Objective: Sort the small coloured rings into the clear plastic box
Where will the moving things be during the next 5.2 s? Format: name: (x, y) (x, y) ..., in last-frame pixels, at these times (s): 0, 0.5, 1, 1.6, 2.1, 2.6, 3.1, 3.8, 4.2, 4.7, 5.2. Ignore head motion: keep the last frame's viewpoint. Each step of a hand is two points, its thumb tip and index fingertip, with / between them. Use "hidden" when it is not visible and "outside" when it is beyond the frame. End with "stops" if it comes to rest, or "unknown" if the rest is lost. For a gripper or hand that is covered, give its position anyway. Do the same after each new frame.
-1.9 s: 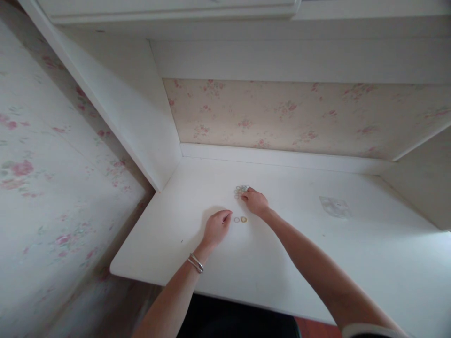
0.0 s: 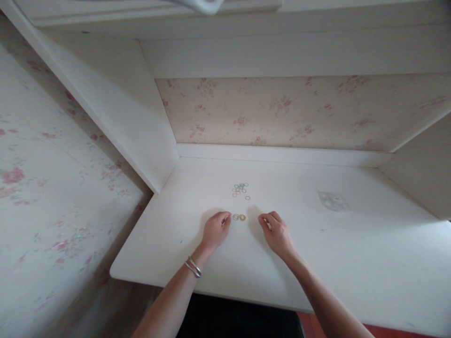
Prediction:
small pink ring: hidden hidden hidden (237, 194) (237, 194) (236, 205) (239, 216) (237, 216) hidden hidden hidden
small pink ring: hidden hidden hidden hidden hidden hidden hidden hidden (240, 193) (240, 203) (235, 218)
left hand: (230, 218)/(232, 215) (235, 221)/(239, 219) (237, 218)/(238, 219) (235, 213)/(236, 214) (236, 198)/(237, 197) (235, 207)/(236, 208) (238, 217)/(239, 219) (215, 228)/(216, 229) (214, 227)/(215, 230) (215, 230)/(217, 232) (216, 233)/(219, 233)
right hand: (261, 219)/(258, 220) (274, 229)/(270, 228) (274, 229)/(270, 229) (274, 228)/(270, 228) (276, 228)/(270, 228) (274, 228)/(269, 229) (274, 228)/(269, 229) (250, 204)/(247, 205) (239, 193)/(239, 197) (240, 203)/(239, 207) (236, 216)/(237, 219)

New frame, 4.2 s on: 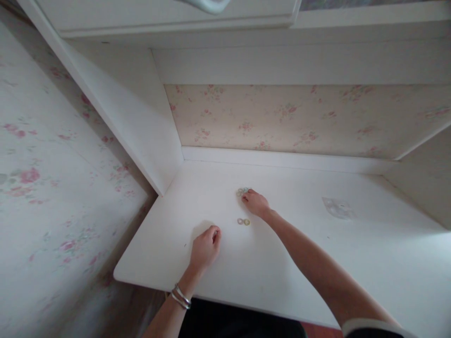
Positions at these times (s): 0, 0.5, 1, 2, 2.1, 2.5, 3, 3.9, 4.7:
small pink ring: (244, 197) (244, 208) (239, 222) (240, 221) hidden hidden hidden hidden hidden
small pink ring: hidden hidden hidden (242, 197) (242, 194) (242, 196) (241, 218) stops
left hand: (218, 231)/(219, 234) (220, 234)/(221, 236) (221, 237)/(223, 237) (241, 201)/(242, 197) (243, 198)/(243, 195) (243, 198)/(242, 199) (241, 215)/(242, 216) (238, 217)/(239, 219) (239, 222)/(242, 222)
right hand: (244, 197)/(243, 201) (245, 208)/(244, 211) (241, 221)/(241, 224) (271, 226)/(267, 227) (272, 225)/(268, 226) (272, 225)/(268, 226) (270, 226)/(267, 227) stops

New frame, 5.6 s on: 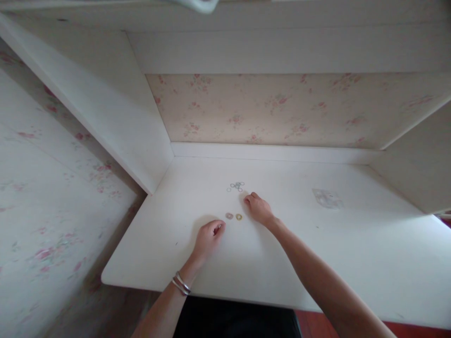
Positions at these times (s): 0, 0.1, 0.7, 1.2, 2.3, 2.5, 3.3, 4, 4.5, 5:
small dark purple ring: (245, 198) (246, 199) (249, 219) stops
small dark purple ring: hidden hidden (241, 190) (241, 190) (241, 190) (241, 190) (240, 190) (249, 218) stops
left hand: (225, 225)/(226, 228) (225, 225)/(227, 228) (226, 228)/(229, 230) (234, 209)/(235, 211) (240, 189)/(238, 188) (240, 188)/(238, 189) (242, 191)/(241, 194) (254, 219)/(251, 222) (223, 228)/(223, 229) (217, 231)/(218, 233)
right hand: (247, 200)/(246, 203) (248, 201)/(246, 204) (251, 220)/(248, 222) (263, 215)/(259, 216) (264, 213)/(260, 213) (264, 213)/(260, 213) (263, 213)/(259, 214) (262, 214)/(258, 215) (260, 215)/(256, 216) (241, 191)/(241, 185)

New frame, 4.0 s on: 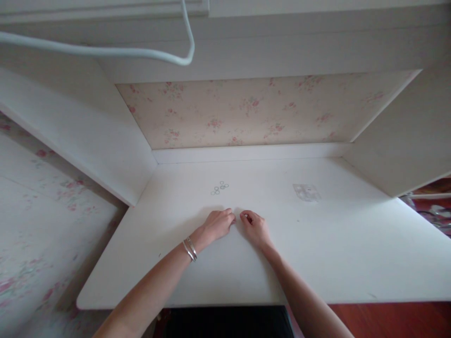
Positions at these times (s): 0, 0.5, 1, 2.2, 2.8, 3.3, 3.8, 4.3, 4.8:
small green ring: hidden hidden hidden (222, 210) (225, 208) (221, 206) (203, 221) stops
left hand: (235, 220)/(233, 224) (204, 233)/(205, 235) (197, 237)/(201, 239) (208, 229)/(210, 230) (225, 210)/(226, 211) (220, 207)/(221, 209) (203, 222)/(205, 222) (202, 225)/(204, 225) (198, 231)/(201, 230)
right hand: (243, 215)/(240, 216) (241, 216)/(239, 217) (223, 193)/(223, 187) (248, 210)/(246, 209) (249, 214)/(245, 212) (250, 214)/(245, 213) (247, 217)/(243, 216) (246, 218)/(242, 216) (237, 216)/(232, 215)

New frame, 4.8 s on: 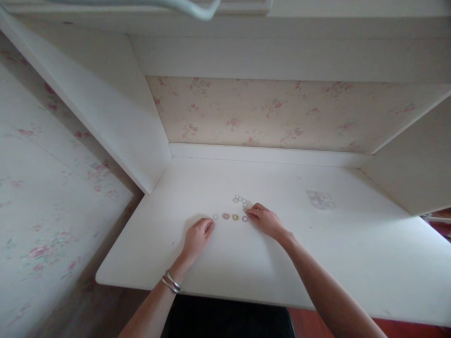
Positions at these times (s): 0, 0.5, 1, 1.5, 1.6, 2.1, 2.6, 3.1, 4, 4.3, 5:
small green ring: hidden hidden hidden (238, 198) (238, 198) (240, 198) (235, 199) (217, 199) (215, 216) stops
left hand: (213, 224)/(215, 224) (213, 225)/(215, 226) (213, 220)/(213, 222) (219, 215)/(219, 217) (227, 212)/(226, 214) (240, 202)/(239, 204) (236, 199)/(236, 200) (219, 198)/(220, 201) (214, 212)/(215, 215) (211, 212)/(212, 214) (208, 216)/(209, 217)
right hand: (250, 214)/(245, 213) (250, 212)/(248, 216) (249, 221)/(244, 221) (256, 215)/(252, 216) (258, 213)/(253, 215) (259, 212)/(254, 213) (259, 212)/(255, 213) (259, 213)/(255, 214) (257, 214)/(253, 215) (254, 214)/(251, 215) (248, 206)/(246, 210)

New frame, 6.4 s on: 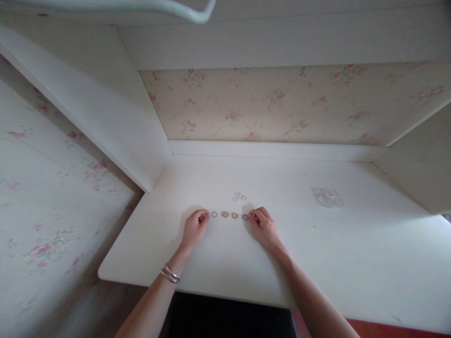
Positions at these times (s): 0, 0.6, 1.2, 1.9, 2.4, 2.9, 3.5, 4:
small green ring: (240, 196) (240, 196) (242, 196) (215, 214) stops
small pink ring: (235, 199) (235, 199) (235, 199) (235, 199) (235, 199) (235, 199) (229, 205) (224, 214)
left hand: (209, 214)/(210, 215) (220, 210)/(221, 210) (243, 198)/(244, 200) (215, 212)/(217, 213) (214, 218)/(217, 218) (208, 213)/(211, 212) stops
right hand: (251, 215)/(249, 216) (252, 214)/(249, 215) (255, 210)/(251, 212) (254, 212)/(250, 213) (251, 214)/(248, 215) (238, 202)/(236, 203) (230, 206)/(231, 209) (235, 205)/(234, 208)

